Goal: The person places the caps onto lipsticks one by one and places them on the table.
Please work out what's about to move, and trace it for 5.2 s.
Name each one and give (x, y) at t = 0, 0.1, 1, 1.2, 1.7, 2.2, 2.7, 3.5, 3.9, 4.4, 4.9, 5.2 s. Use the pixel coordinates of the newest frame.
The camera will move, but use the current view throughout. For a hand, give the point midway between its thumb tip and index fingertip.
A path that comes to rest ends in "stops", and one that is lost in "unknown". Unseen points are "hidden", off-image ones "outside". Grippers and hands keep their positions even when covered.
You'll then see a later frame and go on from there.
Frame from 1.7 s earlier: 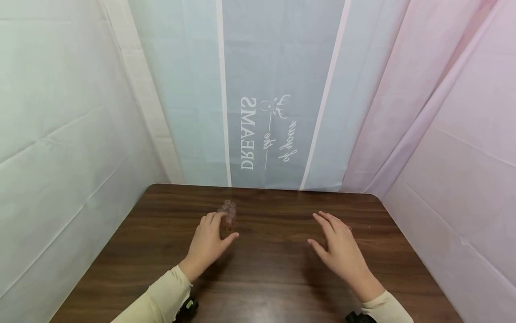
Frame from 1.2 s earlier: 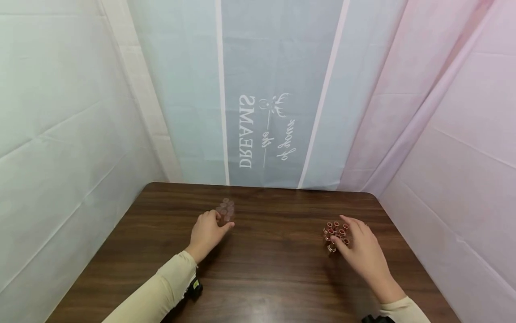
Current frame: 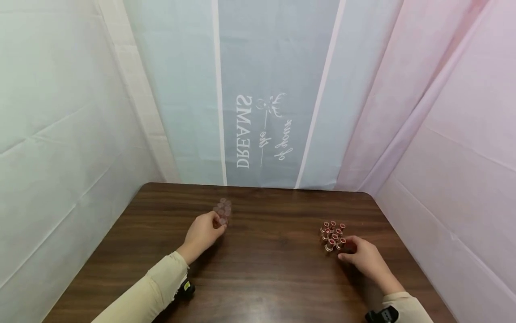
rose-gold lipstick: (341, 243) (341, 243) (350, 231) (340, 216) (295, 213) (274, 218) (265, 225) stops
clear lipstick cap: (222, 219) (222, 218) (225, 221) (226, 223) (229, 229) (228, 226) (244, 214) (263, 216) (264, 220) stops
left hand: (225, 227) (226, 226) (230, 227) (231, 230) (233, 236) (234, 231) (248, 214) (267, 218) (268, 223) (268, 225) (263, 231) (250, 238)
right hand: (347, 250) (346, 251) (351, 239) (341, 227) (297, 224) (275, 228) (268, 235) stops

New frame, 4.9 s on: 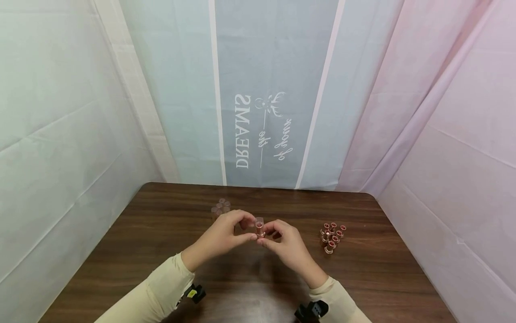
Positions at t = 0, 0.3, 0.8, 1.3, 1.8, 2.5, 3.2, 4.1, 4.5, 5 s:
rose-gold lipstick: (260, 231) (262, 230) (265, 228) (257, 208) (250, 205) stops
clear lipstick cap: (260, 224) (262, 222) (267, 221) (259, 203) (251, 201) stops
left hand: (260, 234) (247, 240) (237, 240) (229, 232) (218, 222) (215, 220) (220, 223) (213, 210) (217, 210) (218, 212)
right hand: (262, 239) (263, 238) (266, 236) (258, 216) (252, 211) (253, 208) (285, 218) (319, 207) (339, 203) (349, 222)

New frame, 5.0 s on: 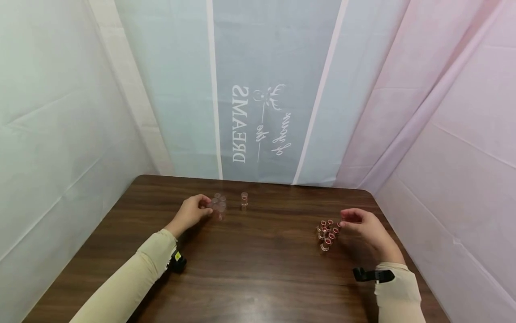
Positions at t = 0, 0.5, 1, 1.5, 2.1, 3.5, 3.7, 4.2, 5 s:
rose-gold lipstick: (339, 227) (338, 228) (341, 227) (345, 195) (282, 210) (253, 227) (253, 228) (253, 228) (263, 217)
clear lipstick cap: (210, 205) (206, 202) (209, 198) (221, 202) (228, 208) (252, 214) (253, 218) (253, 218) (263, 208)
left hand: (213, 208) (210, 204) (214, 200) (224, 205) (233, 212) (256, 217) (257, 221) (258, 221) (230, 229)
right hand: (347, 220) (342, 236) (345, 232) (347, 205) (283, 220) (254, 234) (254, 233) (254, 233) (264, 224)

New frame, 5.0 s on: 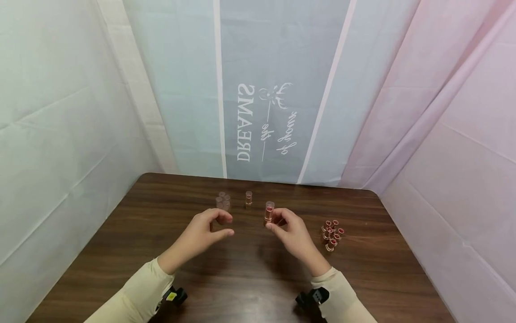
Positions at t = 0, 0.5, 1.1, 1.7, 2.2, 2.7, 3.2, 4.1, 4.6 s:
rose-gold lipstick: (268, 216) (267, 206) (259, 201) stops
clear lipstick cap: (269, 207) (270, 200) (261, 196) stops
left hand: (236, 229) (226, 224) (221, 220) (221, 219) (224, 222) (225, 224) (220, 207) (222, 211) (218, 207)
right hand: (270, 223) (268, 215) (263, 206) (265, 200) (290, 207) (300, 215) (336, 204) (343, 242) (346, 239)

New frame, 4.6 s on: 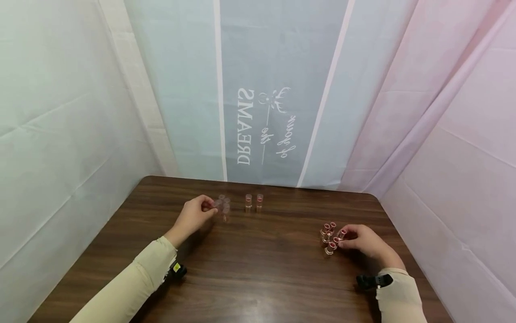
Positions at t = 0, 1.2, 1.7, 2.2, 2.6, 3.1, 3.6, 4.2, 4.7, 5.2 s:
rose-gold lipstick: (340, 236) (260, 219) (251, 223) (252, 220) (261, 209) (274, 202) stops
clear lipstick cap: (216, 205) (245, 205) (251, 207) (251, 213) (262, 202) (275, 196) stops
left hand: (218, 210) (249, 208) (255, 209) (253, 216) (245, 220) (227, 227) (226, 229) (226, 228) (223, 222) (227, 216)
right hand: (345, 242) (261, 229) (252, 231) (251, 228) (262, 216) (276, 207) (273, 211) (281, 191) (318, 206) (340, 235)

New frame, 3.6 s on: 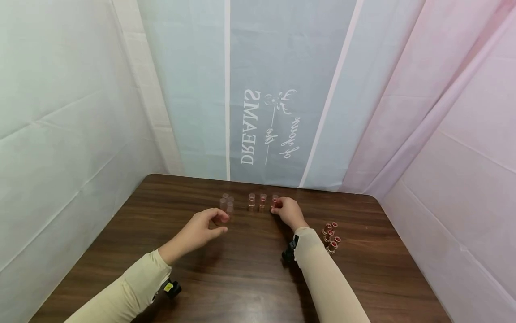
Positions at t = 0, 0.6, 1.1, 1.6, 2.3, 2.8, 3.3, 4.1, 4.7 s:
rose-gold lipstick: (335, 246) (335, 246) (335, 246) (335, 246) (333, 249) (333, 250) (331, 248) (333, 217) (275, 218)
clear lipstick cap: hidden hidden hidden (230, 209) (229, 208) (230, 208) (229, 211) (238, 222) (241, 222)
left hand: (231, 227) (232, 226) (228, 220) (232, 215) (231, 214) (233, 214) (232, 216) (243, 227) (246, 228)
right hand: (276, 210) (285, 191) (322, 205) (343, 234) (342, 255) (340, 256) (334, 257) (334, 228) (276, 227)

